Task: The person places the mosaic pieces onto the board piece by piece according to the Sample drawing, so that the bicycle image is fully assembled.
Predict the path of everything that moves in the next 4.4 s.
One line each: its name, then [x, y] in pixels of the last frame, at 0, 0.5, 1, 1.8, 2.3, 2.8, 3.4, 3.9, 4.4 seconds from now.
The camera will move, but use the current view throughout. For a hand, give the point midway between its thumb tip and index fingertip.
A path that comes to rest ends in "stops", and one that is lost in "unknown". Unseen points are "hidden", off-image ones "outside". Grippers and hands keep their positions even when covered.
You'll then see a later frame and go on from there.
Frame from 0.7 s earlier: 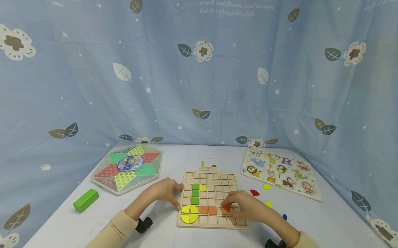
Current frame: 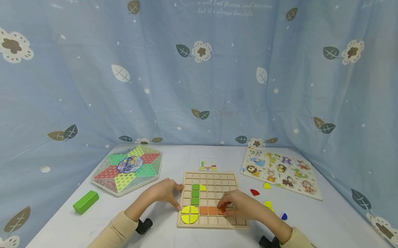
red quarter-circle tile: [254, 192] [254, 192] [254, 192] [253, 190] [252, 188] [240, 189] [230, 200] stops
right hand: [219, 214] [225, 209] [242, 196] [252, 195] [250, 193] [238, 193] [227, 205] [227, 207] [230, 203]

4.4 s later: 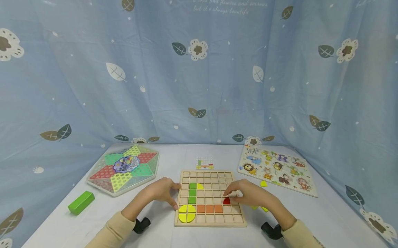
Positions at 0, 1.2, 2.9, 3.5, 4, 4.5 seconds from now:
red square tile: hidden [245, 198] [234, 200] stops
right hand: [227, 201] [243, 201] [231, 203] [239, 198] [252, 209] [249, 205]

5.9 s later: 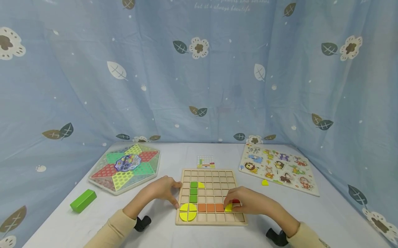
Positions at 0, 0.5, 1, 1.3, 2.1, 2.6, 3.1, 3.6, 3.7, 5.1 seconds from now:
yellow quarter-circle tile: hidden hidden hidden hidden [266, 207] [267, 207] [267, 209] [266, 209] [264, 209] [237, 208]
right hand: [227, 212] [228, 213] [233, 210] [242, 207] [264, 212] [266, 212] [266, 214] [264, 214] [263, 213] [234, 211]

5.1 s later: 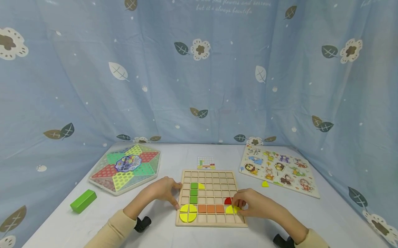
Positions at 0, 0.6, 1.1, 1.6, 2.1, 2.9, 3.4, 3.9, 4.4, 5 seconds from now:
yellow quarter-circle tile: hidden hidden [265, 200] [265, 200] [264, 200] [258, 201] [246, 204] [235, 212] [230, 217] [230, 217]
right hand: [234, 213] [235, 212] [250, 202] [264, 205] [262, 206] [256, 206] [244, 209] [233, 218] [226, 223] [226, 221]

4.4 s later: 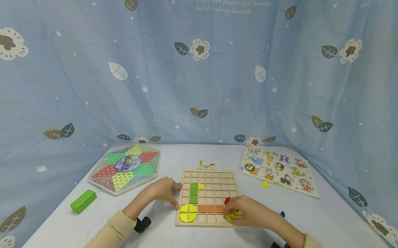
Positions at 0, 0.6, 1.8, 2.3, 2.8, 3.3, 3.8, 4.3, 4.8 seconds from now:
right hand: [226, 223] [226, 221] [241, 205] [257, 196] [264, 189] [264, 190] [265, 190] [267, 192] [268, 192]

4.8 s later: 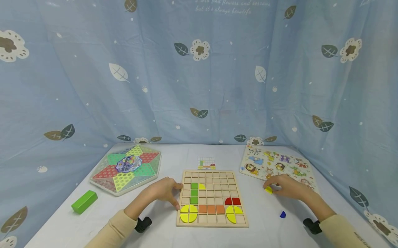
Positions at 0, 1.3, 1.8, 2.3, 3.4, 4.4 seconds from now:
yellow quarter-circle tile: [269, 189] [255, 202] [241, 212] [239, 217] stops
right hand: [268, 192] [254, 205] [241, 215] [238, 222] [266, 218] [284, 222]

